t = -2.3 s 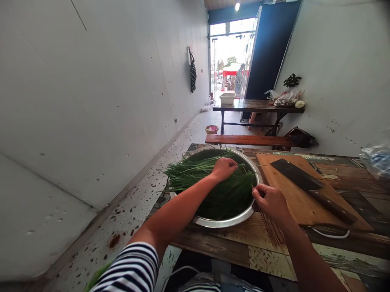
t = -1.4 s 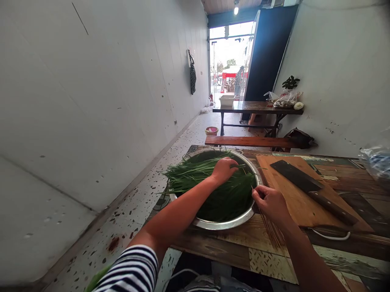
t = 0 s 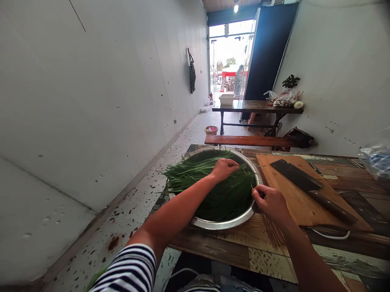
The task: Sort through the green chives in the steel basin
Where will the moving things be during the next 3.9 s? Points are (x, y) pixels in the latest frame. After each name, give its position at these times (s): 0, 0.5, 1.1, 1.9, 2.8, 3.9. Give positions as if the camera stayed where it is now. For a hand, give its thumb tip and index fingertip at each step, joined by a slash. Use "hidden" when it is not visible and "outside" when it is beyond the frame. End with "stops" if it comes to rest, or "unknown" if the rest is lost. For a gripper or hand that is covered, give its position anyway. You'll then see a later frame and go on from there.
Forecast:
bamboo skewer threaded with green chives: (239, 188) (240, 188) (240, 188) (239, 188) (247, 179) (234, 195)
left hand: (239, 167)/(239, 166) (239, 167)/(239, 167) (243, 173)/(245, 172) (238, 166)/(240, 166) (239, 187)/(234, 191) (224, 178)/(221, 176)
right hand: (252, 189)/(257, 200) (252, 190)/(258, 201) (252, 188)/(256, 199) (252, 188)/(253, 197) (269, 181)/(266, 180) (253, 198)/(251, 199)

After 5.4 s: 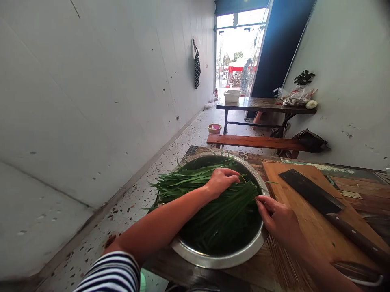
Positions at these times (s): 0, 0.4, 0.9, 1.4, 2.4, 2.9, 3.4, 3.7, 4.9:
left hand: (239, 177)/(241, 175) (239, 178)/(241, 176) (241, 184)/(246, 182) (230, 185)/(232, 183) (232, 177)/(233, 176) (235, 177)/(235, 177) (235, 178)/(236, 177) (236, 183)/(240, 182) (226, 167)/(227, 164)
right hand: (258, 202)/(254, 200) (258, 203)/(253, 201) (258, 201)/(254, 201) (257, 204)/(258, 208) (252, 196)/(253, 204) (252, 196)/(252, 204) (252, 196)/(254, 206) (252, 196)/(253, 204) (253, 195)/(252, 201)

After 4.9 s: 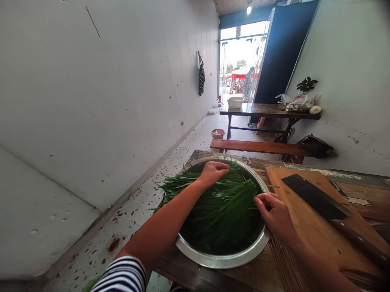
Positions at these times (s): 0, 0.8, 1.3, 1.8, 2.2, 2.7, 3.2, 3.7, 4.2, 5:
left hand: (228, 171)/(230, 168) (235, 179)/(237, 178) (237, 179)/(238, 179) (239, 183)/(245, 185) (232, 183)/(232, 180) (232, 175)/(233, 176) (236, 178)/(237, 180) (236, 179)/(238, 180) (237, 180)/(240, 180) (234, 186)/(233, 187)

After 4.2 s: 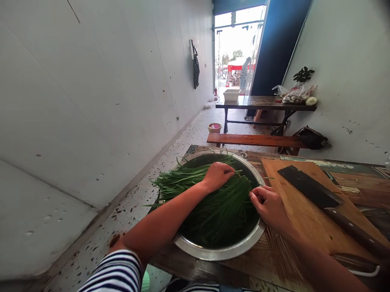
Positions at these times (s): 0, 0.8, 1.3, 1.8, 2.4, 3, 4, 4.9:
left hand: (233, 173)/(236, 173) (230, 179)/(229, 181) (237, 180)/(240, 182) (234, 169)/(234, 170) (235, 169)/(235, 170) (235, 169)/(236, 172) (234, 170)/(237, 171) (234, 175)/(240, 176)

